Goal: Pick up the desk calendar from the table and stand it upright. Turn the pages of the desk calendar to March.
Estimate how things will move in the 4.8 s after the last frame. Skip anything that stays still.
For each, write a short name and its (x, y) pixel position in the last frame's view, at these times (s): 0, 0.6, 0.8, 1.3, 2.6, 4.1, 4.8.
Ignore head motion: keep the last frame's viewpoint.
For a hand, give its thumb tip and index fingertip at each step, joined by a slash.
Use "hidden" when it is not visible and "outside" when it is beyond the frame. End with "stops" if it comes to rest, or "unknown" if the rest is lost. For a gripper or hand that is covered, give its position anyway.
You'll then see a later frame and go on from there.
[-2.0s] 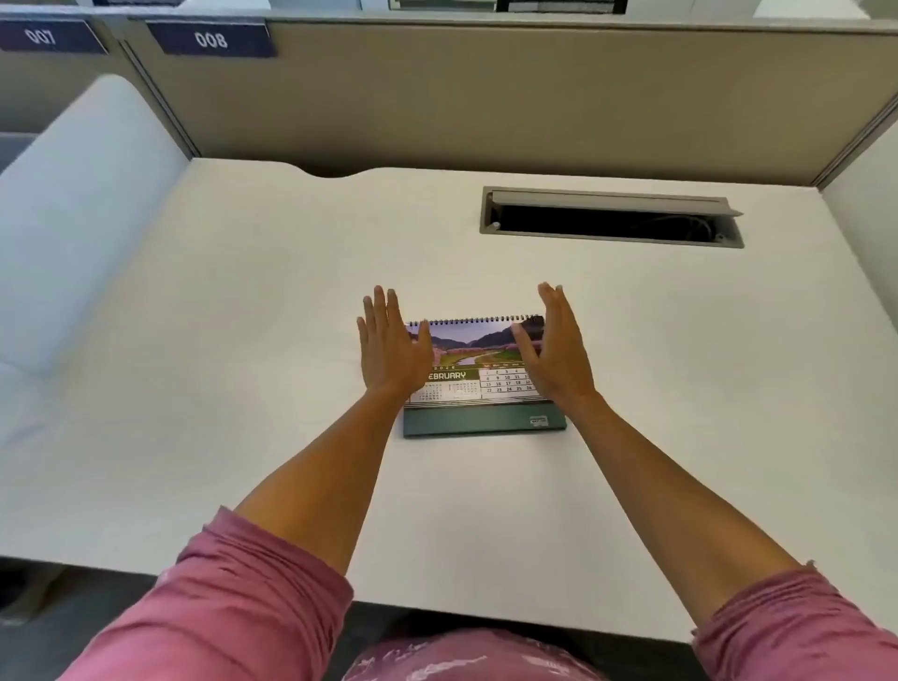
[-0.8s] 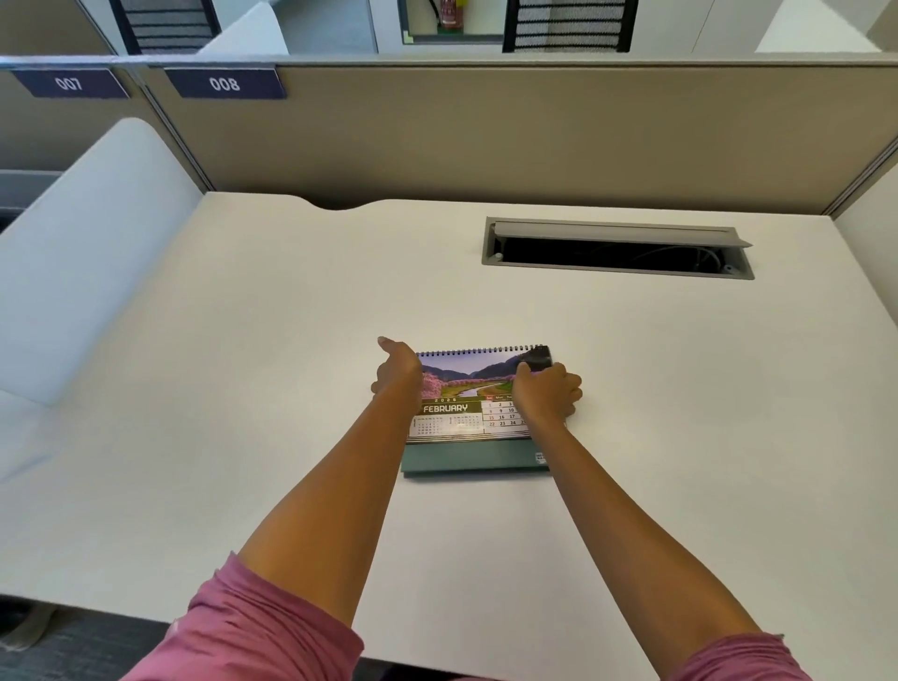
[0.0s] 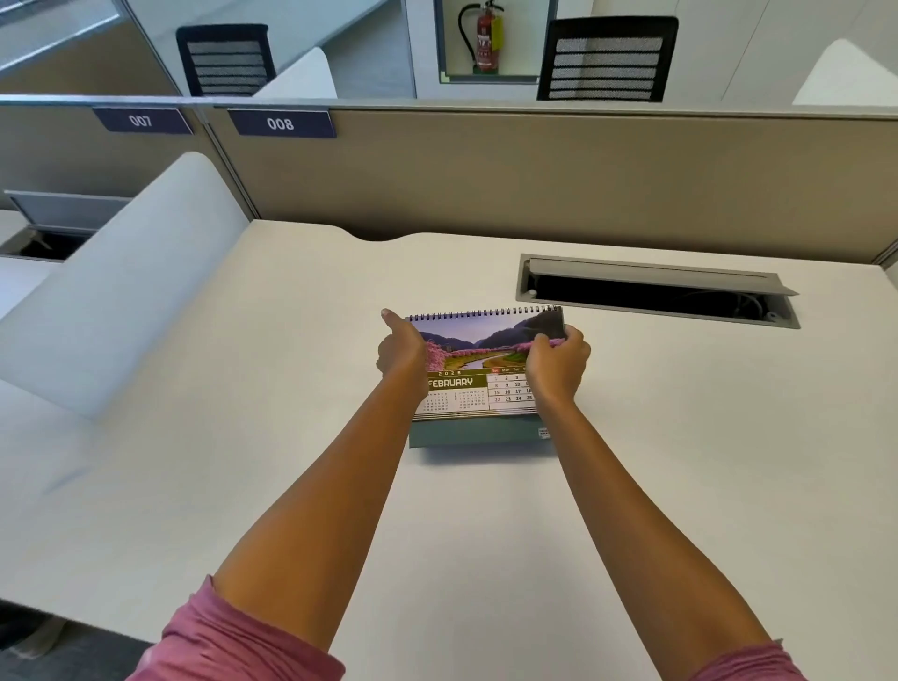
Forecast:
spiral-bound desk calendar: (484, 375) (454, 297) (442, 275) (420, 246) (405, 250) (406, 253) (399, 244)
left hand: (386, 314)/(417, 339) (358, 245)/(373, 260) (353, 235)/(371, 251) (353, 217)/(352, 221) (338, 212)/(342, 242) (344, 212)/(340, 238) (302, 202)/(339, 218)
right hand: (543, 337)/(560, 330) (525, 274)/(528, 272) (513, 249)/(514, 251) (484, 218)/(487, 223) (473, 223)/(472, 238) (461, 278)/(466, 278) (497, 139)/(450, 180)

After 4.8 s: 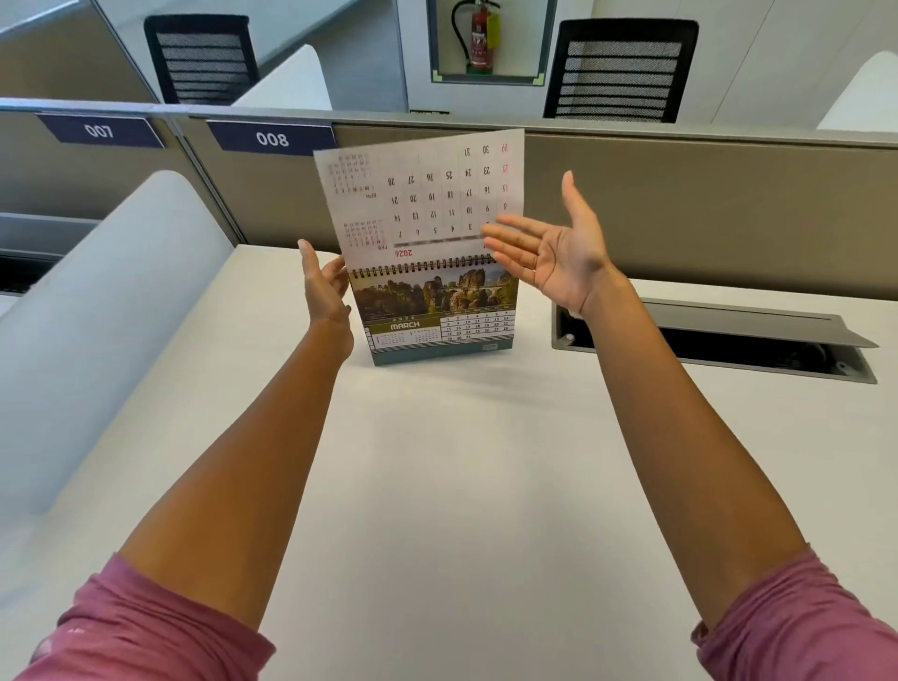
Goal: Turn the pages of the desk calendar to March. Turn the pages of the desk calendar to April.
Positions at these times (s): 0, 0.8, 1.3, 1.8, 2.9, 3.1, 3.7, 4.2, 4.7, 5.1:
left hand: (308, 248)/(351, 261) (363, 268)/(358, 276) (365, 269)/(356, 277) (335, 257)/(338, 270) (357, 267)/(357, 278) (356, 266)/(356, 279) (357, 263)/(356, 280) (358, 262)/(357, 278) (323, 251)/(344, 262) (322, 245)/(347, 262)
right hand: (565, 178)/(495, 223) (488, 337)/(505, 316) (511, 329)/(509, 337) (539, 271)/(498, 296) (507, 325)/(516, 308) (497, 337)/(504, 317) (513, 327)/(511, 338) (520, 322)/(509, 331) (561, 244)/(497, 268) (562, 202)/(499, 222)

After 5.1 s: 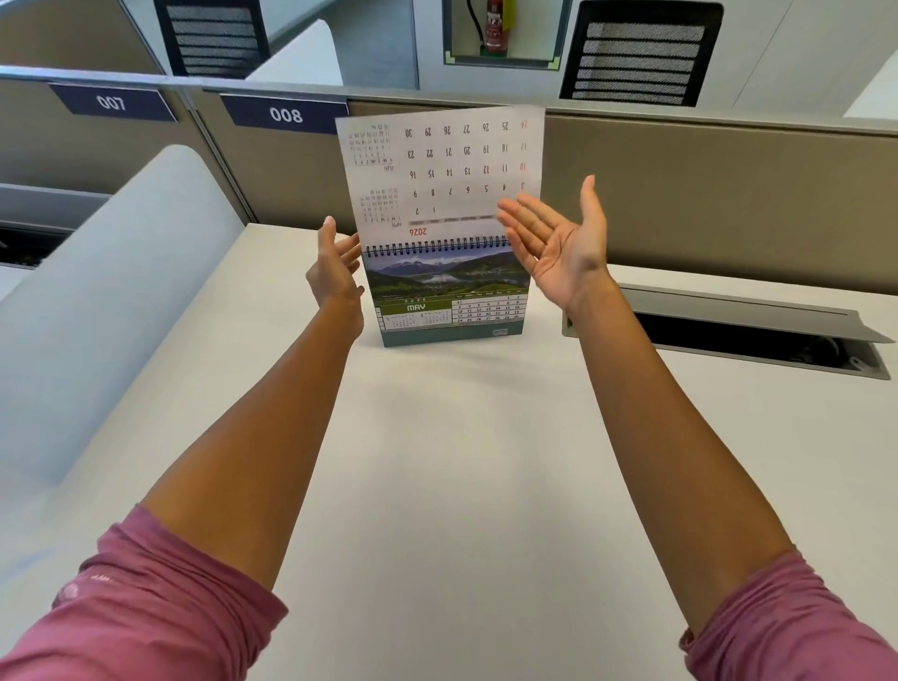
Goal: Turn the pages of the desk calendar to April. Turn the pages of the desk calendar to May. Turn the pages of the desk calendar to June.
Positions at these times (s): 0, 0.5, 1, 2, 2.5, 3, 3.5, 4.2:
left hand: (337, 222)/(362, 241) (371, 243)/(367, 259) (370, 241)/(363, 265) (348, 229)/(361, 244) (331, 224)/(366, 245) (370, 242)/(360, 255) (368, 241)/(350, 262) (369, 243)/(367, 262)
right hand: (583, 184)/(517, 204) (524, 303)/(541, 291) (512, 318)/(529, 311) (571, 258)/(518, 270) (587, 200)/(530, 207) (522, 297)/(532, 293) (521, 312)/(533, 310) (522, 311)/(526, 298)

